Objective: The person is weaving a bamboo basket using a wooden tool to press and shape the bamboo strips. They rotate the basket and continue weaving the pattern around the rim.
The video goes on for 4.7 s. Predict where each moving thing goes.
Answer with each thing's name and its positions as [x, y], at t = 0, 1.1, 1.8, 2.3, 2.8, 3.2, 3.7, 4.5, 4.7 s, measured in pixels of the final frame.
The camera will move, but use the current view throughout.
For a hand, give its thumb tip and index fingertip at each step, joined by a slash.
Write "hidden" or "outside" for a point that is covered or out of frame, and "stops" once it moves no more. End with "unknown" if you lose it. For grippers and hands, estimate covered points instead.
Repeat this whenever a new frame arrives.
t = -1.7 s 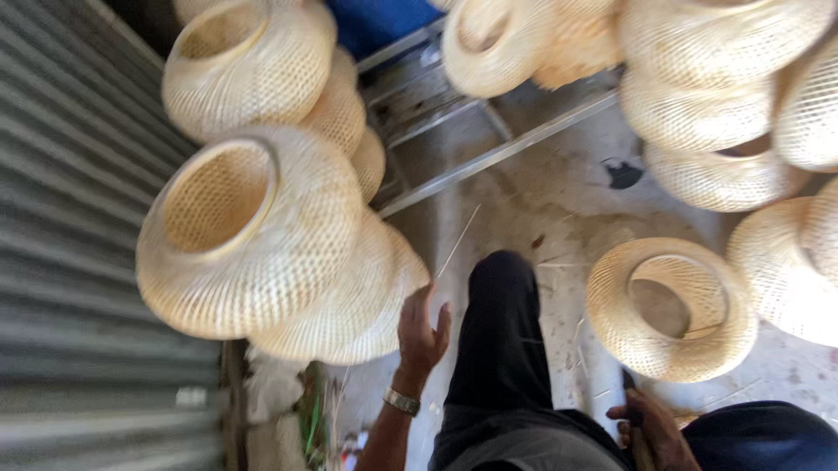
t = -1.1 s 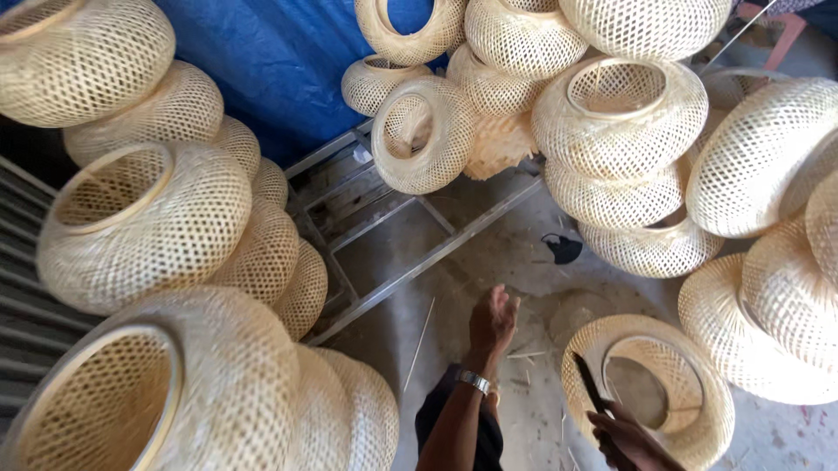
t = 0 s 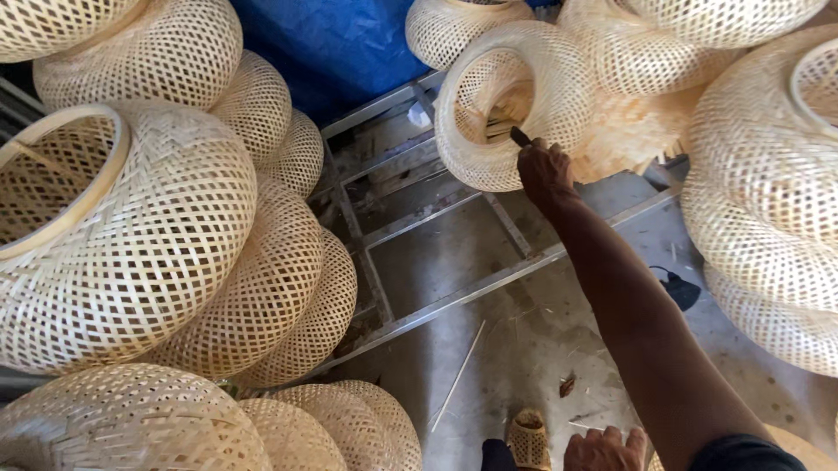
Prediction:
round woven bamboo basket: [513, 105] [568, 264] outside outside outside outside hidden hidden hidden
knife with wooden handle: [532, 152] [595, 246] outside outside outside outside outside hidden hidden
left hand: [635, 469]/[625, 429] [621, 393]/[610, 377] outside outside outside outside outside unknown
right hand: [529, 159]/[532, 157] [583, 243]/[580, 224] outside outside outside outside outside unknown

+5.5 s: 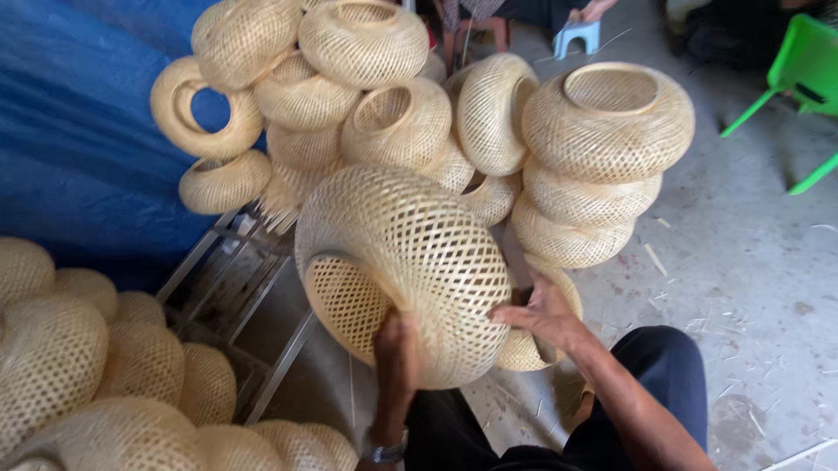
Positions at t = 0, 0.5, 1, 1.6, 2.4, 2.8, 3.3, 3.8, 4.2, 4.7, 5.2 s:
round woven bamboo basket: [405, 275] [406, 278] [417, 266] [456, 242] [465, 243] [458, 249] [448, 236] [448, 238] [453, 250] [445, 260] [429, 241]
knife with wooden handle: [529, 293] [549, 308] [589, 328] [602, 264] [554, 262] [553, 268] [584, 291] [560, 283] [586, 289] [593, 306] [573, 336]
left hand: [408, 311]/[409, 293] [385, 265]/[386, 250] [415, 252]/[412, 234] [446, 217]/[444, 199] [458, 217]/[456, 193] [453, 222]/[452, 201] [432, 224]/[426, 196] [419, 228]/[417, 201] [417, 233]/[418, 210] [435, 243]/[432, 214] [390, 237]/[393, 219]
right hand: [493, 315]/[519, 254] [541, 292]/[522, 294] [557, 310]/[547, 297] [560, 284]/[552, 254] [526, 302]/[514, 260] [523, 300]/[512, 263] [558, 289]/[545, 254] [543, 293]/[534, 256] [519, 290]/[494, 231] [539, 306]/[507, 267] [536, 329]/[520, 295]

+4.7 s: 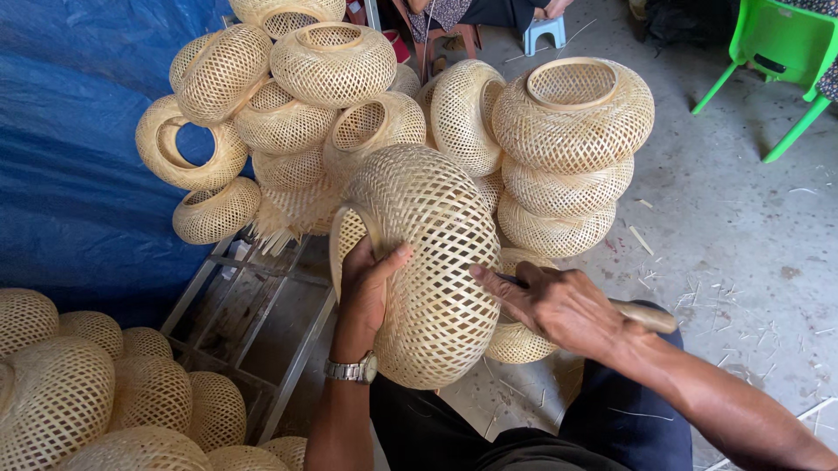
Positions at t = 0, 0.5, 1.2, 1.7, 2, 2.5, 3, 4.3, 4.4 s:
round woven bamboo basket: [418, 266] [404, 248] [414, 247] [418, 251] [415, 254] [417, 252] [411, 248] [409, 268] [407, 268]
knife with wooden handle: [563, 298] [547, 329] [501, 298] [504, 290] [492, 288] [503, 291] [535, 279] [494, 285] [493, 286]
left hand: [405, 250]/[402, 222] [364, 248]/[367, 229] [350, 253]/[364, 236] [359, 256]/[366, 234] [367, 252]/[374, 236] [369, 254]/[375, 234] [369, 269]/[369, 240] [381, 312]/[375, 281] [386, 313]/[378, 282]
right hand: [513, 302]/[477, 268] [510, 325]/[493, 293] [478, 309]/[463, 252] [467, 294]/[459, 265] [471, 294]/[473, 276] [472, 298]/[466, 276] [482, 269]/[482, 242] [465, 296]/[454, 280] [464, 298]/[451, 279]

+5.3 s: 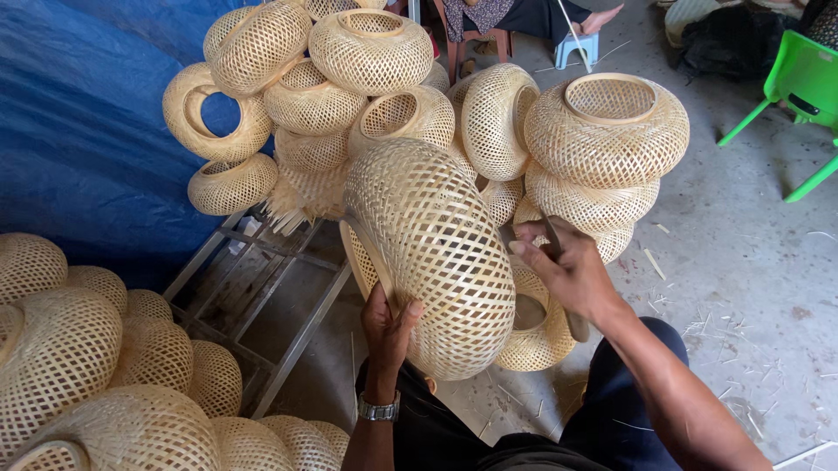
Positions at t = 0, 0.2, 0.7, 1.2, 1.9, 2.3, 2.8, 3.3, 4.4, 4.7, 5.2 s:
round woven bamboo basket: [428, 258] [435, 263] [443, 264] [466, 265] [435, 252] [434, 256] [416, 251] [428, 260] [434, 264] [432, 262] [436, 252]
knife with wooden handle: [562, 268] [555, 278] [544, 280] [558, 285] [524, 291] [527, 295] [509, 290] [509, 278] [502, 283] [521, 279] [571, 273]
left hand: [416, 303]/[407, 275] [416, 310]/[408, 280] [395, 313]/[405, 289] [395, 264]/[422, 252] [403, 271]/[412, 264] [407, 275]/[413, 266] [419, 279]/[414, 271] [431, 274]/[425, 263] [436, 267]/[430, 260] [428, 266]/[424, 255] [410, 269]/[407, 251]
right hand: [520, 249]/[517, 237] [515, 237]/[503, 236] [509, 241]/[498, 253] [523, 255]/[513, 253] [491, 295]/[488, 271] [495, 301]/[491, 282] [469, 302]/[467, 277] [481, 311]/[465, 277] [476, 319]/[466, 278] [488, 303]/[473, 263] [529, 275]/[529, 244]

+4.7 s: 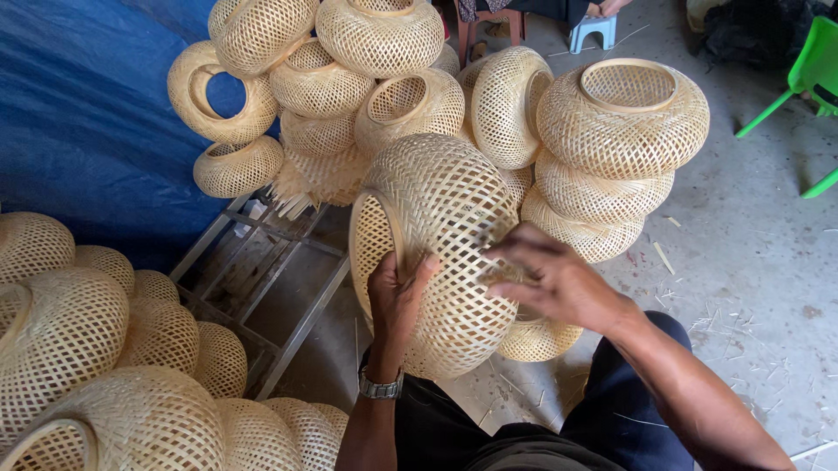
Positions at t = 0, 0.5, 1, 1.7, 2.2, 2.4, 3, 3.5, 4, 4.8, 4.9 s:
round woven bamboo basket: [436, 255] [441, 244] [450, 248] [436, 241] [431, 238] [432, 237] [430, 237] [433, 231] [429, 223] [435, 225] [434, 228]
knife with wooden handle: [526, 276] [579, 270] [540, 263] [588, 262] [558, 311] [559, 312] [552, 320] [547, 333] [566, 341] [580, 339] [581, 341]
left hand: [432, 259]/[428, 248] [413, 261]/[411, 243] [418, 271]/[416, 251] [377, 247]/[386, 233] [353, 243]/[373, 225] [349, 241]/[372, 223] [343, 236]/[371, 218] [333, 247]/[362, 224] [330, 244]/[362, 219] [336, 241]/[369, 217] [338, 240]/[370, 216]
right hand: [492, 299]/[478, 258] [535, 272]/[536, 240] [504, 305]/[489, 255] [565, 243]/[541, 219] [526, 309]/[516, 278] [520, 318]/[513, 266] [512, 321]/[500, 270] [514, 334]/[510, 273] [510, 338]/[502, 265] [517, 329]/[503, 264] [517, 326]/[500, 267]

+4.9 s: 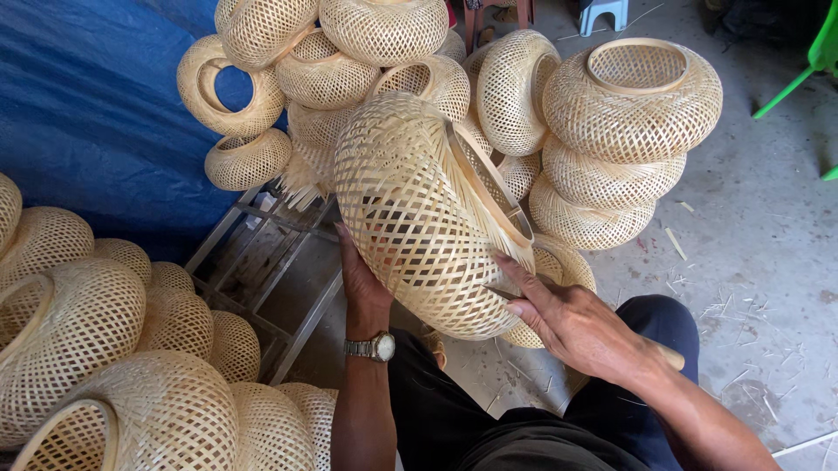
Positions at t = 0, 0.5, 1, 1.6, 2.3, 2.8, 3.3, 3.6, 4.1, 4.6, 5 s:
round woven bamboo basket: [433, 216] [442, 230] [451, 241] [447, 240] [449, 243] [451, 243] [449, 237] [444, 236] [444, 240] stops
knife with wooden handle: [576, 323] [547, 297] [559, 297] [558, 309] [560, 309] [561, 312] [571, 282] [557, 307] [547, 300] [537, 305] [534, 299]
left hand: [338, 229]/[370, 205] [351, 226]/[384, 207] [360, 224]/[392, 207] [354, 225]/[389, 210] [356, 226]/[390, 211] [358, 225]/[393, 211] [349, 226]/[388, 212] [352, 227]/[385, 211] [358, 228]/[386, 211] [364, 228]/[387, 212] [367, 229]/[388, 212]
right hand: [512, 309]/[496, 252] [506, 305]/[498, 279] [519, 315]/[502, 284] [519, 306]/[511, 284] [515, 323]/[501, 295] [518, 330]/[503, 293] [540, 281]/[533, 262] [513, 299]/[504, 286] [500, 312]/[489, 288] [497, 304]/[493, 293] [494, 306]/[494, 290]

